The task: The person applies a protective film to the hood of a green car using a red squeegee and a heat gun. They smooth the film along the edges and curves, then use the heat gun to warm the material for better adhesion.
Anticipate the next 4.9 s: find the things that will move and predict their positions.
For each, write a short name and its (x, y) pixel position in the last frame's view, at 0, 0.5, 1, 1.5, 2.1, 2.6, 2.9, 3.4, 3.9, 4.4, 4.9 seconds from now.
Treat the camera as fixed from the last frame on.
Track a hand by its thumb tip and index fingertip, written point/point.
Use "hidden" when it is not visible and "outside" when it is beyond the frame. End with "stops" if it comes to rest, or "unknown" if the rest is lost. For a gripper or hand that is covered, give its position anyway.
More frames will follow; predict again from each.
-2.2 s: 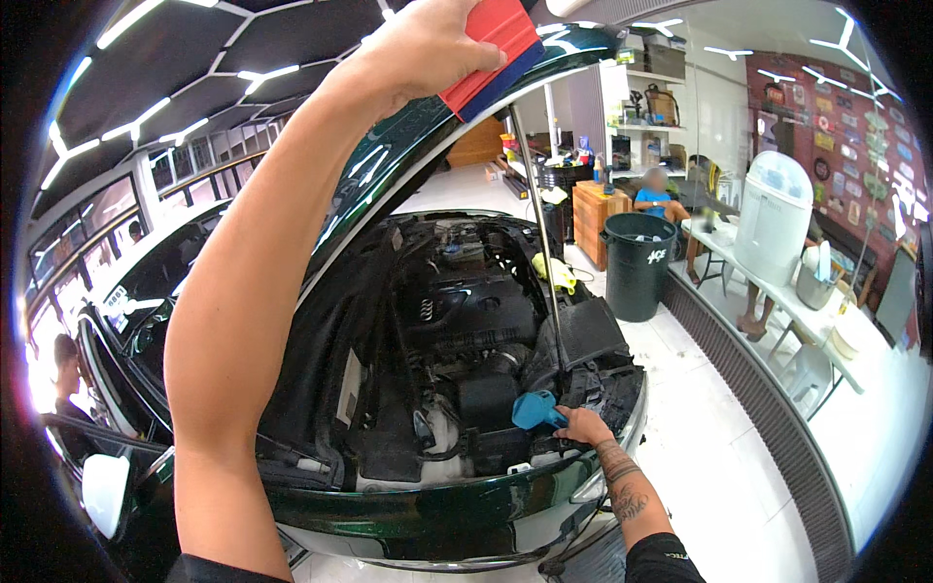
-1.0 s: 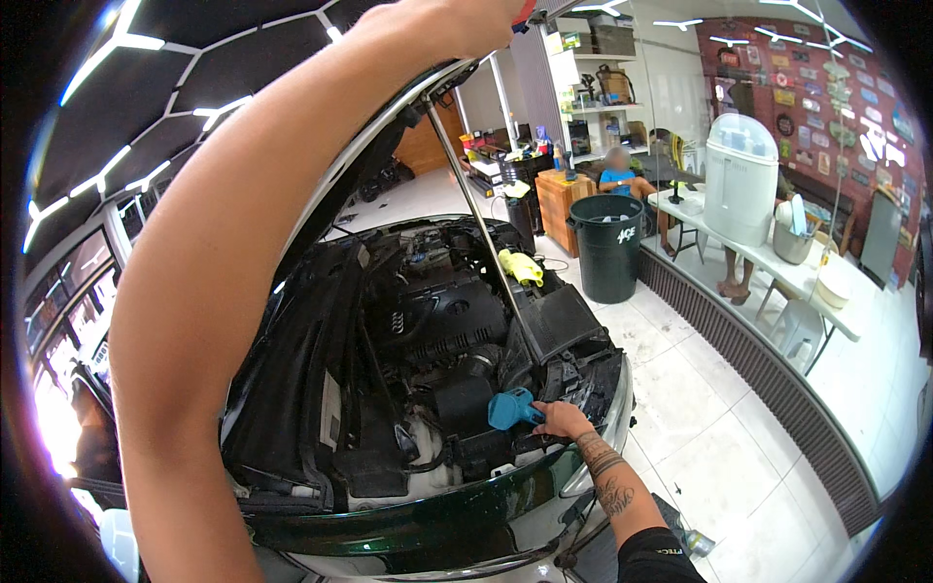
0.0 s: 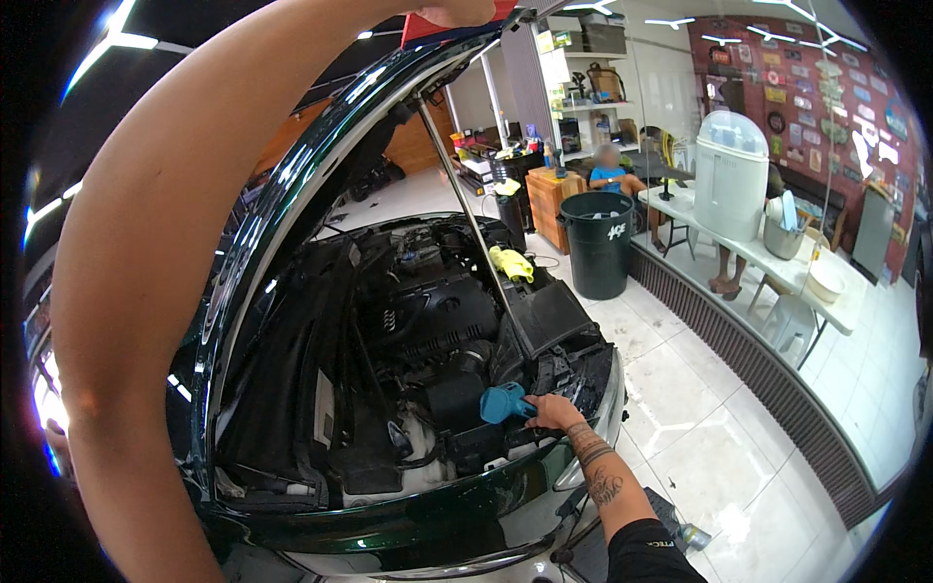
red squeegee with blue edge: (455, 23) (443, 27) (433, 37) (429, 55) (343, 50) (368, 65) (410, 53) (336, 58) (331, 104) (314, 99) (358, 89)
left hand: (457, 12)/(465, 9) (450, 8)/(452, 6) (442, 27)/(454, 27) (409, 69)/(423, 60) (332, 56)/(343, 18) (367, 64)/(378, 48) (372, 70)/(376, 66) (353, 54)/(357, 48) (319, 121)/(341, 91) (307, 104)/(320, 90) (334, 108)/(336, 103)

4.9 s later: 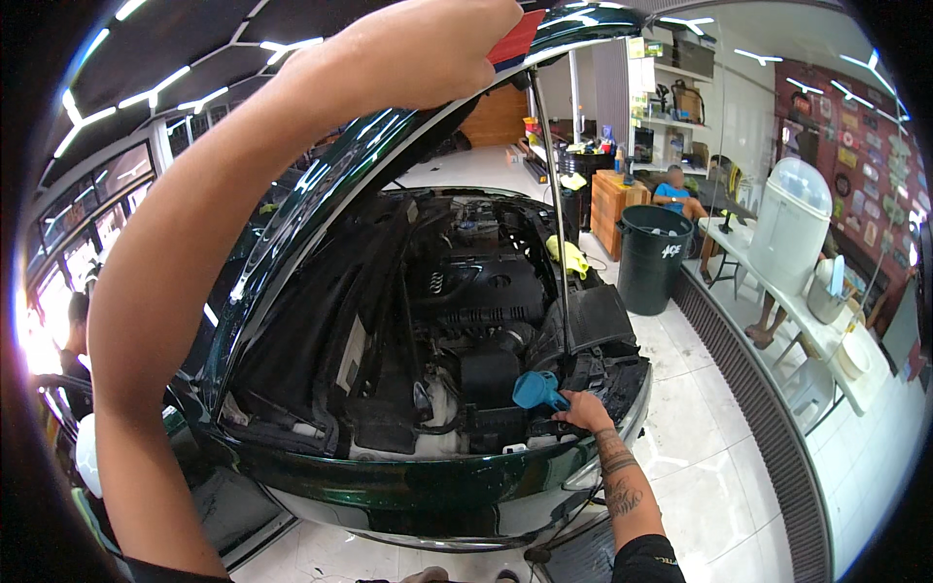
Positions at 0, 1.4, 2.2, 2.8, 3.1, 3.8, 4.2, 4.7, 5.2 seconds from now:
red squeegee with blue edge: (513, 41) (468, 105) (374, 140) (366, 153) (314, 212) (299, 235) (273, 279) (260, 290) (251, 310)
left hand: (488, 50)/(483, 47) (415, 125)/(426, 97) (341, 153)/(357, 130) (326, 177)/(344, 150) (285, 238)/(294, 210) (261, 249)/(271, 229) (266, 302)/(266, 280) (246, 309)/(245, 293) (239, 330)/(244, 311)

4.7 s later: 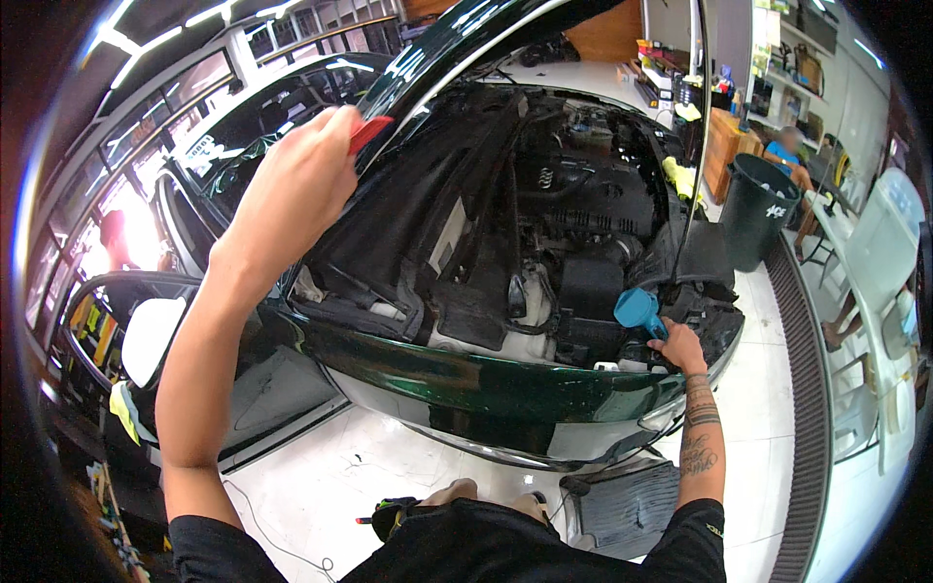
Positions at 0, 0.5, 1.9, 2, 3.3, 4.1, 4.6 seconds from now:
red squeegee with blue edge: (367, 134) (350, 161) (307, 213) (348, 154) hidden hidden hidden
left hand: (345, 156)/(347, 137) (330, 184)/(340, 161) (317, 213)/(320, 188) (352, 159)/(356, 128) unknown

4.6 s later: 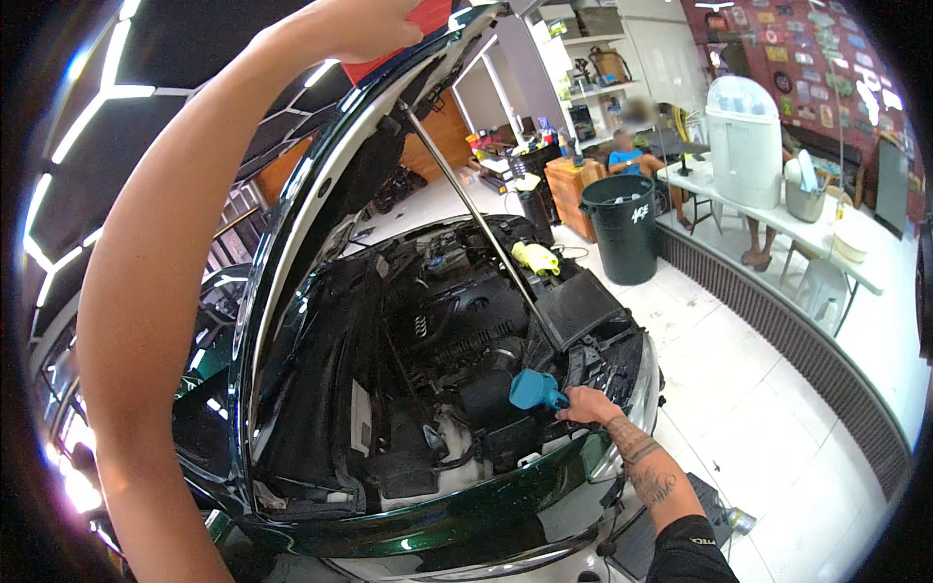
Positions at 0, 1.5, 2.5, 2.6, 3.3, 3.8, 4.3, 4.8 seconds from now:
red squeegee with blue edge: (401, 41) (345, 155) (402, 34) (403, 34) (435, 26) (445, 23) stops
teal Makita heat gun: (535, 389) (666, 100) (654, 97) (660, 94) (753, 178) (760, 199) (771, 221) (790, 244)
left hand: (398, 30)/(398, 27) (338, 169)/(355, 119) (415, 29)/(397, 14) (414, 32)/(396, 17) (418, 33)/(413, 16) (424, 36)/(417, 33) stops
right hand: (559, 415)/(572, 400) (742, 196)/(621, 151) (729, 170)/(625, 146) (735, 172)/(631, 146) (790, 267)/(716, 202) (785, 285)/(724, 218) (786, 298)/(733, 238) (804, 320)/(761, 262)

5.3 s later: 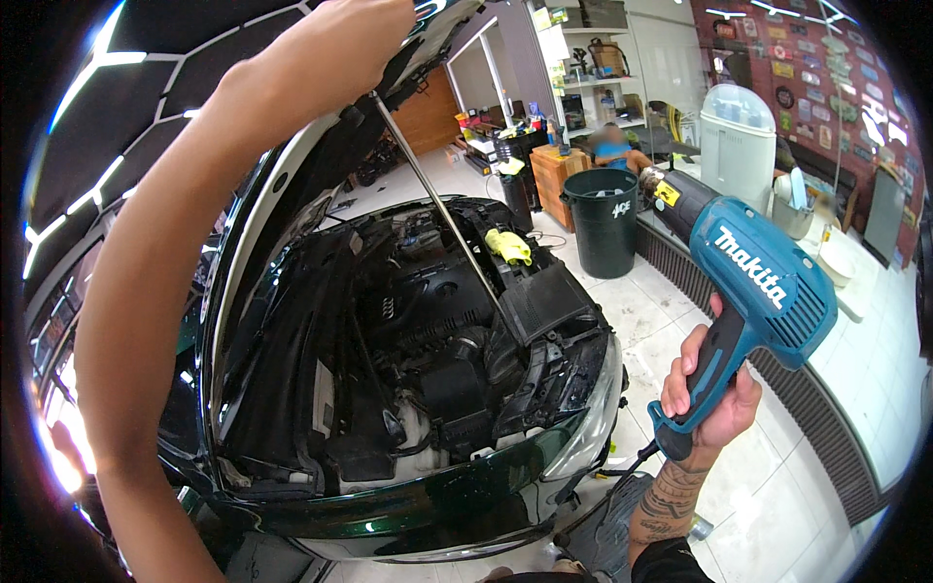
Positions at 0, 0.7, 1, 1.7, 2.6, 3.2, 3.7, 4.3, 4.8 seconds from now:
red squeegee with blue edge: (299, 125) (220, 281) (211, 399) (231, 499) (221, 485) (259, 500) stops
teal Makita heat gun: (746, 277) (768, 296) (748, 303) (614, 362) (520, 418) (467, 438) (473, 439) (475, 439) (524, 421)
left hand: (367, 39)/(367, 27) (212, 305)/(213, 282) (210, 418)/(204, 391) (236, 512)/(222, 493) (236, 486)/(225, 483) (237, 489)/(242, 484) stops
right hand: (753, 359)/(716, 292) (759, 381)/(742, 315) (743, 391)/(728, 332) (656, 477)/(609, 404) (581, 538)/(540, 467) (509, 538)/(496, 471) (522, 533)/(495, 473) (517, 538)/(497, 466) (555, 507)/(546, 448)

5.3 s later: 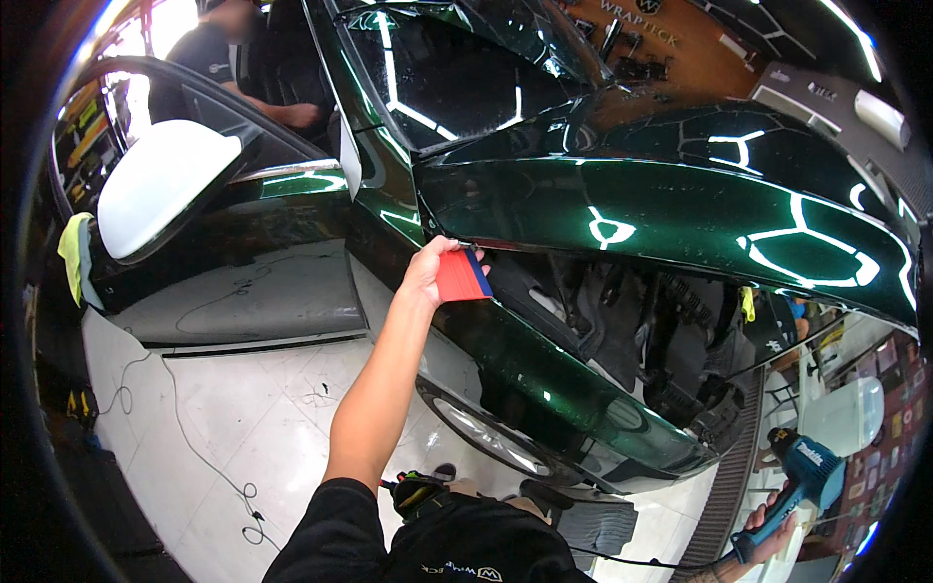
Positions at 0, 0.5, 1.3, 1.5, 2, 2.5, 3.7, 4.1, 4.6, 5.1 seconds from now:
red squeegee with blue edge: (461, 275) (446, 280) (464, 238) (463, 240) (418, 241) (449, 244) (393, 195) (417, 232) (411, 247) (403, 258)
teal Makita heat gun: (809, 466) (808, 481) (785, 502) (781, 502) (785, 487) (783, 493) (778, 518) (791, 486) (790, 487) (782, 514)
left hand: (455, 241)/(462, 240) (451, 246)/(454, 246) (450, 236)/(473, 230) (444, 239)/(472, 230) (400, 242)/(425, 229) (432, 245)/(461, 232) (388, 190)/(391, 181) (419, 209)/(411, 203) (407, 228)/(410, 222) (393, 234)/(392, 224)
right hand: (795, 509)/(791, 483) (790, 520)/(787, 494) (766, 540)/(767, 516) (764, 538)/(764, 515) (768, 527)/(766, 503) (766, 531)/(765, 508) (766, 542)/(765, 521) (778, 531)/(772, 506) (775, 532)/(770, 508) (766, 546)/(759, 532)

